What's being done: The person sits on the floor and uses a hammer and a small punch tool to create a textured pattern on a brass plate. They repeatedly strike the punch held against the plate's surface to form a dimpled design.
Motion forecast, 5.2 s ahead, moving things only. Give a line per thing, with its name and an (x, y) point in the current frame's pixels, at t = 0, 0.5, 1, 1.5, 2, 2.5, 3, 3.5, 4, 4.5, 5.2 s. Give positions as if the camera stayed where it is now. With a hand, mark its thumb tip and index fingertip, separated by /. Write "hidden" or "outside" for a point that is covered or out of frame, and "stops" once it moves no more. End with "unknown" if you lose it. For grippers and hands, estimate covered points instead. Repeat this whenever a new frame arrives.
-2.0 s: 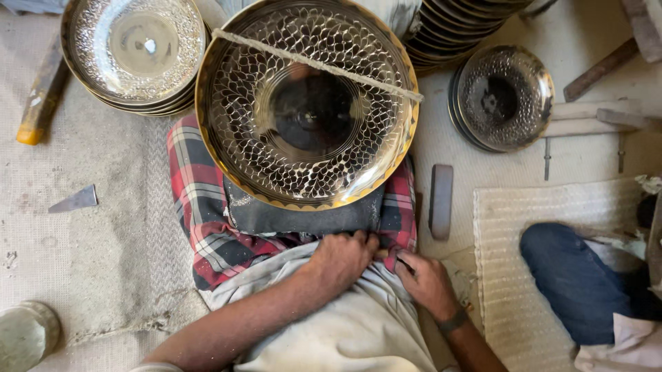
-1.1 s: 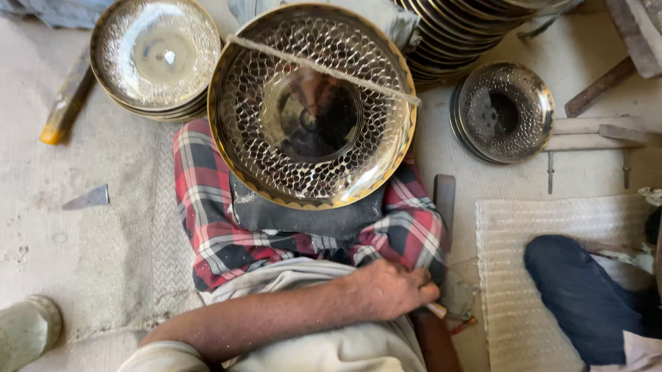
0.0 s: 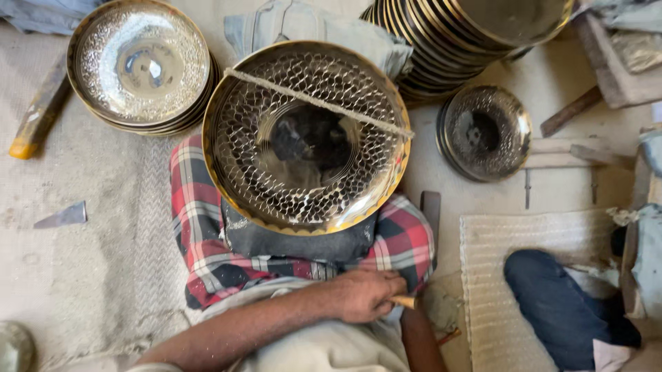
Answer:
small punch with red band: (400, 300) (367, 295) (320, 247) (277, 182) (349, 155) (351, 159) (353, 158) (354, 158) (353, 163) stops
wooden bar mallet: hidden hidden hidden hidden (489, 216) (465, 166) (476, 171) (482, 175) (476, 189) (473, 175) (462, 205)
left hand: (387, 307)/(396, 295) (361, 309)/(362, 300) (330, 265)/(332, 241) (283, 185)/(273, 155) (357, 174)/(349, 140) (361, 173)/(357, 140) (359, 176)/(355, 139) (359, 177)/(358, 140) stops
right hand: (402, 266)/(400, 252) (477, 267)/(490, 251) (415, 237)/(420, 214) (408, 270)/(416, 256) (451, 255)/(470, 230) (484, 201)/(487, 137) (500, 208)/(478, 153) (491, 217)/(499, 155) (485, 221)/(490, 160) (487, 220)/(481, 163) (482, 242)/(482, 184)

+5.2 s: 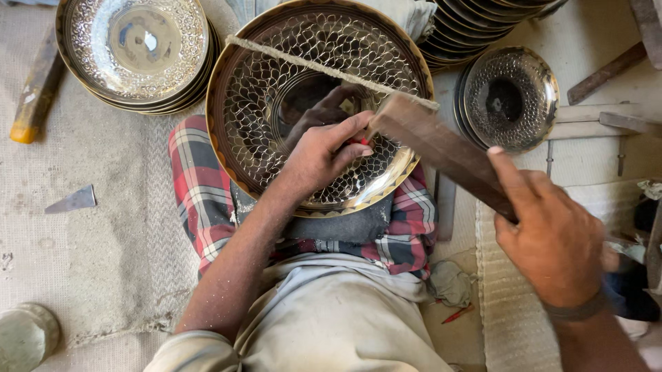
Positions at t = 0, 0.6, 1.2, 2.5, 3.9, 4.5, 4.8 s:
large patterned brass plate: (320, 107) (320, 107) (329, 138) (331, 147) (329, 143) stops
small punch with red band: (365, 135) (185, 133) (251, 73) (262, 137) (337, 195) (344, 197) (344, 197)
wooden bar mallet: (481, 178) (437, 211) (438, 216) hidden (536, 185) (451, 205) (428, 217)
left hand: (370, 154)/(373, 110) (192, 149)/(195, 120) (271, 91)/(246, 78) (248, 114)/(250, 70) (335, 211)/(339, 174) (341, 212)/(349, 178) (342, 214)/(349, 180)
right hand: (501, 217)/(506, 155) (435, 242)/(442, 230) (417, 268)/(423, 257) (403, 141)/(433, 116) (473, 231)/(495, 211) (444, 247)/(450, 204) (440, 248)/(448, 203)

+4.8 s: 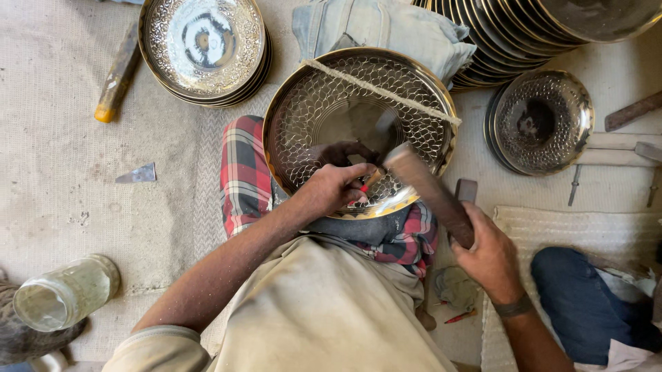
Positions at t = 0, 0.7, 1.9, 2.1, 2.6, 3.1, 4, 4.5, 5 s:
small punch with red band: (367, 183) (368, 185) (367, 191) (365, 190) (330, 176) (331, 176) (332, 179) (344, 189) (334, 173)
wooden bar mallet: (445, 210) (448, 215) (439, 229) (434, 229) (417, 186) (426, 129) (441, 180) (432, 156) (457, 157)
left hand: (363, 198)/(374, 168) (359, 200)/(375, 171) (359, 202)/(378, 176) (353, 195)/(373, 174) (338, 189)/(325, 164) (339, 189)/(326, 164) (338, 190)/(327, 162) (338, 197)/(343, 177) (336, 185)/(335, 161)
right hand: (451, 239)/(465, 199) (450, 250)/(464, 211) (449, 256)/(463, 224) (442, 260)/(459, 224) (439, 219)/(432, 168) (430, 175)/(426, 113) (442, 198)/(420, 144) (423, 190)/(453, 144) (430, 188)/(466, 152)

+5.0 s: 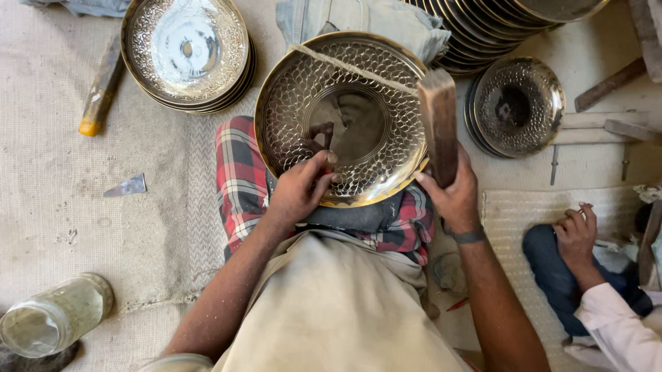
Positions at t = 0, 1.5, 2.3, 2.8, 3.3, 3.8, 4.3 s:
small punch with red band: (329, 166) (374, 196) (333, 164) (328, 170) stops
wooden bar mallet: (442, 145) (428, 231) (466, 212) (394, 150) (407, 136) (390, 118) (387, 119)
left hand: (331, 178)/(329, 154) (369, 205)/(373, 188) (339, 179)/(330, 154) (333, 180)/(320, 156) stops
right hand: (419, 176)/(449, 141) (363, 24)/outside (450, 247)/(470, 226) (437, 194)/(410, 149) (442, 166)/(400, 138) (438, 170)/(421, 119) (437, 173)/(416, 121)

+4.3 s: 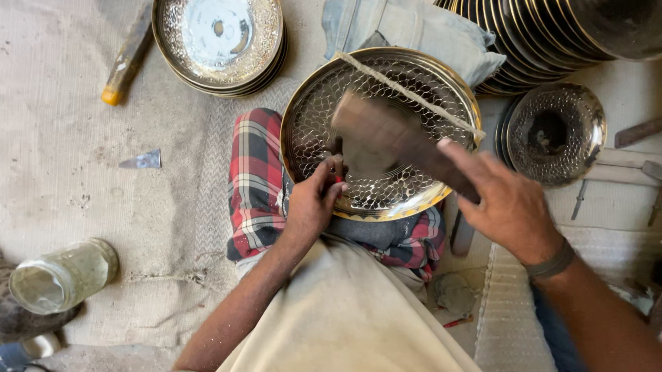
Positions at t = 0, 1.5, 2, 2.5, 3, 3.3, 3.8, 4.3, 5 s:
wooden bar mallet: (429, 160) (442, 175) (433, 173) (440, 181) (464, 152) (451, 196) (448, 196) (444, 183) (476, 213)
left hand: (344, 184)/(335, 158) (344, 185)/(338, 160) (343, 184)/(338, 160) (346, 186)/(338, 157) (347, 187)/(340, 159) (346, 185)/(342, 160) (345, 185)/(344, 157) (343, 184)/(346, 157) (350, 180)/(351, 153)
right hand: (459, 200)/(448, 143) (471, 209)/(451, 161) (452, 214)/(447, 156) (457, 222)/(457, 163) (455, 203)/(486, 142) (472, 224)/(446, 174) (462, 226)/(447, 172) (447, 220)/(456, 166) (443, 244)/(463, 210)

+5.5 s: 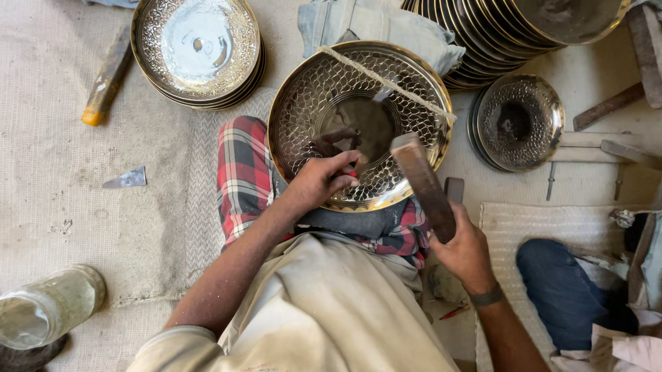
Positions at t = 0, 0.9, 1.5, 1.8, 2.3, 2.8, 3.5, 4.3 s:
wooden bar mallet: (431, 202) (445, 173) (436, 191) (432, 196) (423, 197) (423, 182) (414, 186) (451, 176)
right hand: (433, 234)/(449, 201) (446, 212)/(458, 175) (448, 229)/(457, 189) (446, 233)/(454, 193) (433, 231)/(443, 195) (428, 222)/(442, 183) (422, 227)/(438, 188) (427, 209)/(442, 181)

